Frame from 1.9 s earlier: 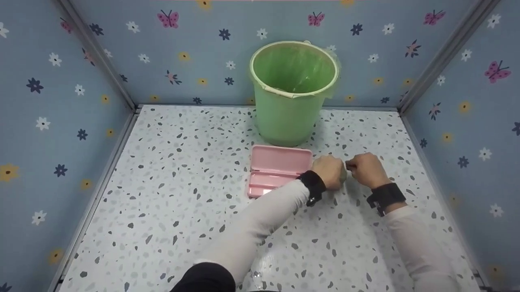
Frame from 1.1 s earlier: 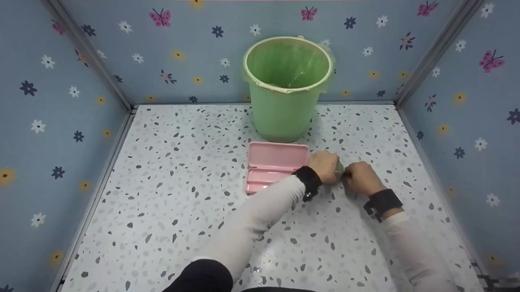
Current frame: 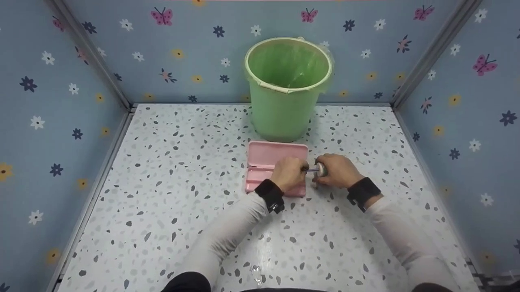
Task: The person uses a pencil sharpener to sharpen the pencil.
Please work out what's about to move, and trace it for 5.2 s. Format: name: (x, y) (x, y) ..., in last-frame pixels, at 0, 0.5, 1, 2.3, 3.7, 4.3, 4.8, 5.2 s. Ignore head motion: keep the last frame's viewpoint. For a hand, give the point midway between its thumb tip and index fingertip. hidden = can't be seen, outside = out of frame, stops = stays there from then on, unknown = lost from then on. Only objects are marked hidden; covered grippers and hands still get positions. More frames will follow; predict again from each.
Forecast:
purple pencil: (310, 170) (309, 170) (310, 168) (308, 169) (282, 156) (275, 171) (275, 176) (275, 176)
left hand: (300, 167) (297, 170) (295, 170) (291, 172) (269, 163) (258, 169) stops

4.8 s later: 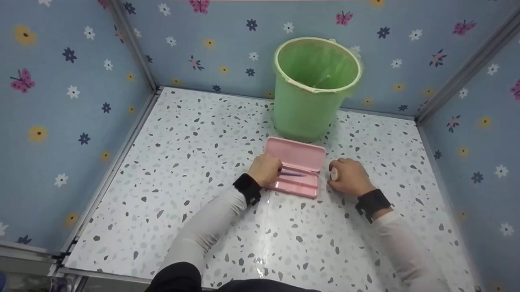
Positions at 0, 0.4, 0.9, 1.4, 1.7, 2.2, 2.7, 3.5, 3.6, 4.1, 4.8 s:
green pencil sharpener: (336, 174) (340, 174) (343, 166) (337, 154) (324, 151) (314, 148) (317, 152) (310, 153) (307, 152) (306, 156) (309, 162)
clear shavings drawer: hidden hidden hidden hidden hidden hidden hidden (323, 165) (325, 164) (342, 155) (362, 92)
left hand: (270, 169) (271, 168) (305, 174) (327, 169) (320, 155) (308, 147) (312, 152) (307, 154) (304, 152) (301, 155) (304, 162)
right hand: (324, 171) (330, 173) (333, 164) (326, 154) (319, 155) (323, 157) (314, 158) (321, 162) (325, 163) (344, 154) (360, 94)

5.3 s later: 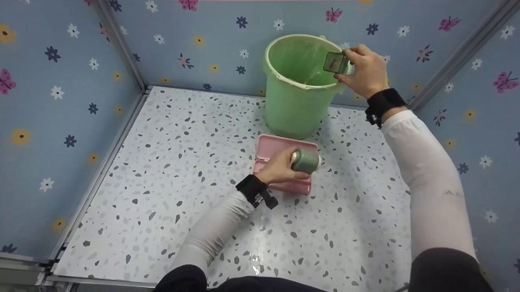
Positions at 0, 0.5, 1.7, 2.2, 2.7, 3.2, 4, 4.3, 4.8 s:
green pencil sharpener: (305, 161) (303, 158) (302, 157) (291, 151) (283, 136) (288, 146) (303, 158) (321, 157) (336, 170)
clear shavings drawer: (336, 63) (326, 64) (319, 69) (340, 70) (320, 130) (305, 156) hidden hidden hidden
left hand: (300, 162) (299, 160) (298, 157) (286, 152) (281, 139) (285, 147) (298, 155) (309, 154) (323, 168)
right hand: (333, 62) (325, 58) (312, 64) (339, 68) (321, 129) (302, 152) (302, 162) (317, 162) (331, 175)

